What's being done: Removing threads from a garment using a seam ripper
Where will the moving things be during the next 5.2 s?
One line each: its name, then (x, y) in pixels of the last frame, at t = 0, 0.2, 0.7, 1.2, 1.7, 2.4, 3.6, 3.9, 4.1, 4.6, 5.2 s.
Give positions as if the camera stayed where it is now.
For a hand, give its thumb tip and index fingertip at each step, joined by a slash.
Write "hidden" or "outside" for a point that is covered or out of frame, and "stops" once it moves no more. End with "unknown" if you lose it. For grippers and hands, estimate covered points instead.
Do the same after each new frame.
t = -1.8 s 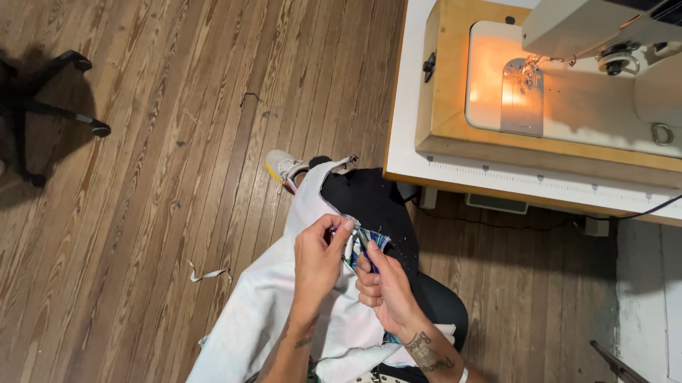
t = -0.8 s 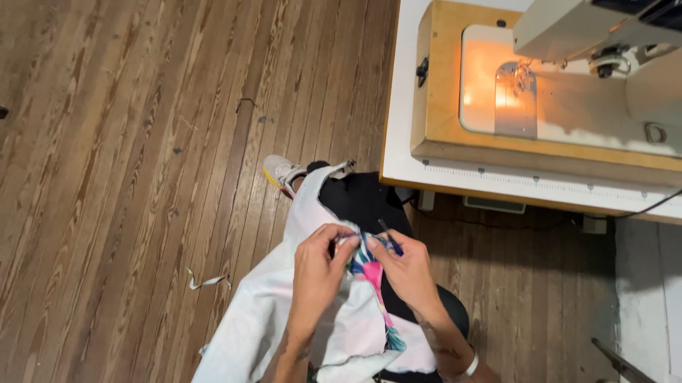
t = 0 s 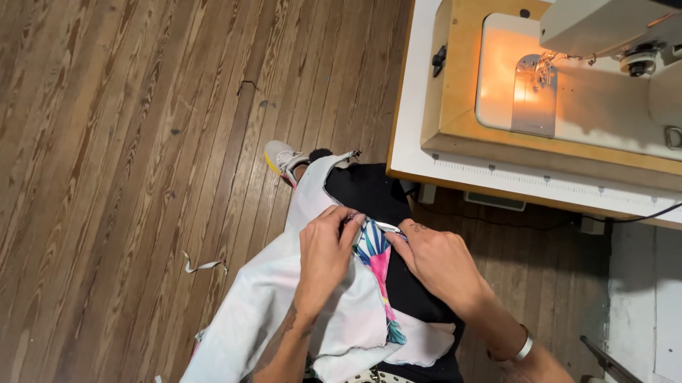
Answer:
blue-handled thread snips: (392, 229) (387, 225) (383, 222) (392, 219) (385, 225) (412, 210) (380, 229) (379, 226) (378, 227) (381, 227) (409, 223)
left hand: (361, 213)/(361, 219) (359, 213)/(360, 220) (359, 213)/(361, 221) (359, 212)/(361, 221) (360, 213)/(362, 221) (357, 212)/(360, 220) (352, 216)/(354, 219) (352, 216)/(355, 220) (353, 216)/(355, 221) (351, 215)/(354, 220) (342, 212)/(343, 216)
right hand: (390, 236)/(405, 239) (385, 234)/(401, 236) (382, 231)/(399, 234) (391, 226)/(408, 231) (384, 231)/(403, 236) (402, 218)/(407, 220) (373, 239)/(396, 245) (372, 236)/(395, 242) (371, 237)/(393, 240) (380, 234)/(392, 240) (385, 231)/(389, 233)

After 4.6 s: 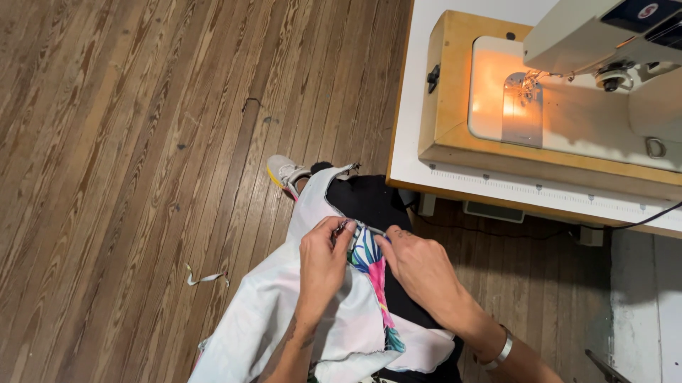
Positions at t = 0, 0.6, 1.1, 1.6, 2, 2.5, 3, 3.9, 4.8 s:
blue-handled thread snips: (380, 234) (407, 232) (375, 251) (363, 246) (361, 245) (360, 243) (363, 246) (364, 243) (384, 240)
left hand: (351, 222)/(354, 228) (343, 220)/(344, 223) (340, 221)/(344, 224) (338, 222)/(343, 224) (337, 224)/(342, 227) (336, 224)/(342, 232) (335, 219)/(341, 231) (335, 219)/(341, 229) (361, 219)/(361, 217)
right hand: (379, 241)/(391, 247) (384, 239)/(388, 241) (380, 243)/(371, 265) (367, 238)/(364, 259) (365, 236)/(362, 257) (362, 236)/(361, 259) (364, 238)/(363, 260) (368, 236)/(365, 258) (378, 249)/(386, 241)

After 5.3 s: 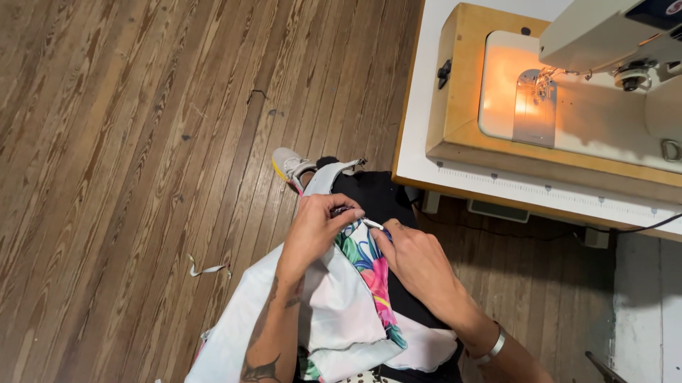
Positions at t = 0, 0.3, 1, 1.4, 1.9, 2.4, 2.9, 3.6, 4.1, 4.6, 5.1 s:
blue-handled thread snips: (380, 228) (379, 226) (379, 226) (398, 218) (400, 230) (397, 229) (378, 227) (382, 229) (374, 225) (375, 225) (395, 225)
left hand: (359, 214)/(361, 213) (358, 213)/(360, 211) (361, 213)/(361, 211) (358, 214)/(358, 212) (355, 210)/(353, 206) (349, 215)/(347, 215) (347, 209)/(351, 206) stops
right hand: (375, 235)/(385, 238) (374, 232)/(385, 236) (375, 232)/(387, 238) (389, 224)/(398, 224) (378, 234)/(383, 241) (391, 240)/(396, 234) (373, 237)/(386, 239) (376, 237)/(388, 240) (371, 236)/(385, 238) (372, 231)/(379, 235) (372, 238)/(384, 226)

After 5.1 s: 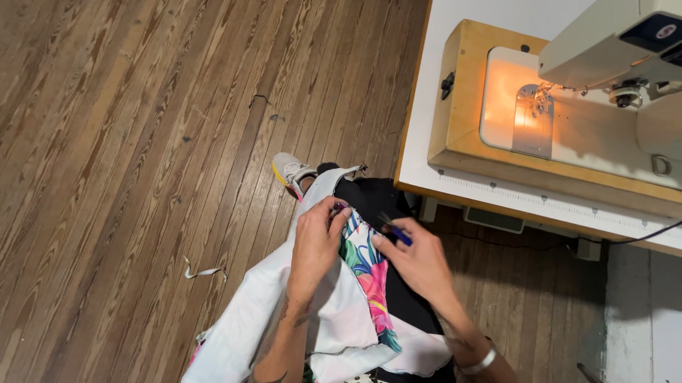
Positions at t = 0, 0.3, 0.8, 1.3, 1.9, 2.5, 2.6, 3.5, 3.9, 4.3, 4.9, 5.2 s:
blue-handled thread snips: (395, 230) (402, 238) (403, 243) (388, 242) (387, 236) (396, 231) (387, 236) (384, 232) (383, 229) (388, 226) (389, 224) (406, 211)
white garment with floral print: (335, 298) (339, 298) (350, 302) (336, 292) stops
left hand: (347, 209)/(350, 209) (346, 216)/(345, 216) (352, 236)/(352, 236) (356, 218)/(361, 215) (348, 216)/(360, 212) (361, 207)/(360, 215) (361, 207)/(361, 212) (357, 206)/(362, 206) (358, 206)/(363, 206) (360, 204)/(362, 207) (359, 202)/(361, 206) (365, 218)/(358, 211)
right hand: (373, 242)/(384, 231) (383, 244)/(386, 249) (400, 249)/(400, 248) (384, 249)/(392, 253) (381, 239)/(389, 246) (392, 235)/(397, 243) (381, 243)/(388, 247) (378, 237)/(386, 242) (379, 232)/(384, 241) (382, 225)/(385, 236) (384, 225)/(387, 236) (412, 220)/(404, 235)

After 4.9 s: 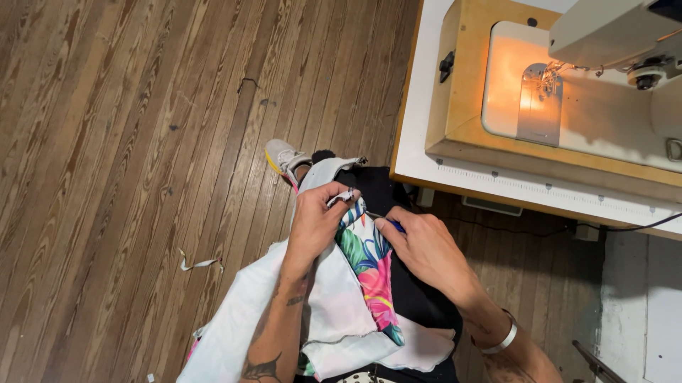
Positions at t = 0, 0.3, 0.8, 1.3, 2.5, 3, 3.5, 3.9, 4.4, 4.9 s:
blue-handled thread snips: (387, 220) (405, 206) (366, 241) (365, 238) (366, 236) (416, 243) (453, 248) (442, 244) (373, 246) (374, 245)
white garment with floral print: (330, 289) (328, 291) (333, 293) (331, 293) (332, 298) (332, 301) (330, 327) (333, 305) (335, 296) (337, 295)
left hand: (355, 197)/(357, 201) (361, 215)/(353, 207) (348, 208)/(342, 227) (347, 206)/(340, 227) (343, 209)/(333, 233) (339, 209)/(328, 233) (354, 261)/(350, 278) (349, 221)/(343, 226) (358, 214)/(343, 235) (357, 211)/(343, 236)
right hand: (382, 222)/(385, 232) (411, 216)/(402, 231) (371, 237)/(364, 255) (370, 232)/(364, 250) (370, 233)/(364, 252) (394, 239)/(400, 236) (426, 251)/(434, 261) (458, 234)/(425, 243) (380, 241)/(367, 263) (379, 235)/(370, 260)

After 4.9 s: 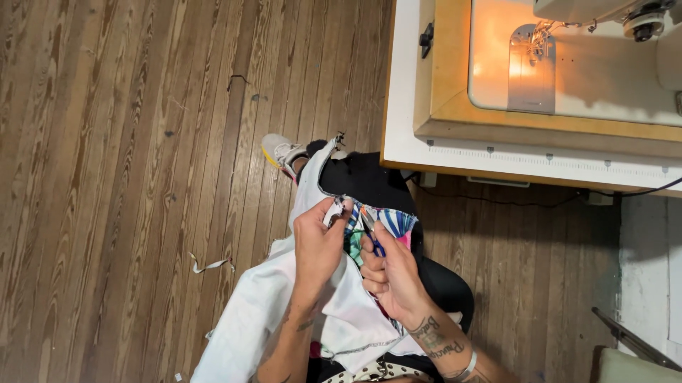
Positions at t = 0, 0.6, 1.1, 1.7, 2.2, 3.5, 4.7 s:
blue-handled thread snips: (372, 233) (372, 227) (371, 224) (383, 232) (363, 222) (366, 219) (522, 206)
white garment with floral print: (338, 287) (338, 287) (338, 292) (337, 289) (335, 288) (339, 292) (348, 266)
left hand: (350, 200)/(339, 227) (350, 202)/(337, 230) (350, 205)/(339, 231) (346, 196)/(337, 223) (344, 195)/(339, 220) (342, 197)/(333, 227) (336, 271)/(336, 272)
right hand: (376, 222)/(369, 248) (376, 218)/(367, 242) (373, 218)/(370, 242) (392, 224)/(378, 248) (370, 215)/(358, 237) (370, 216)/(362, 239) (512, 223)/(514, 241)

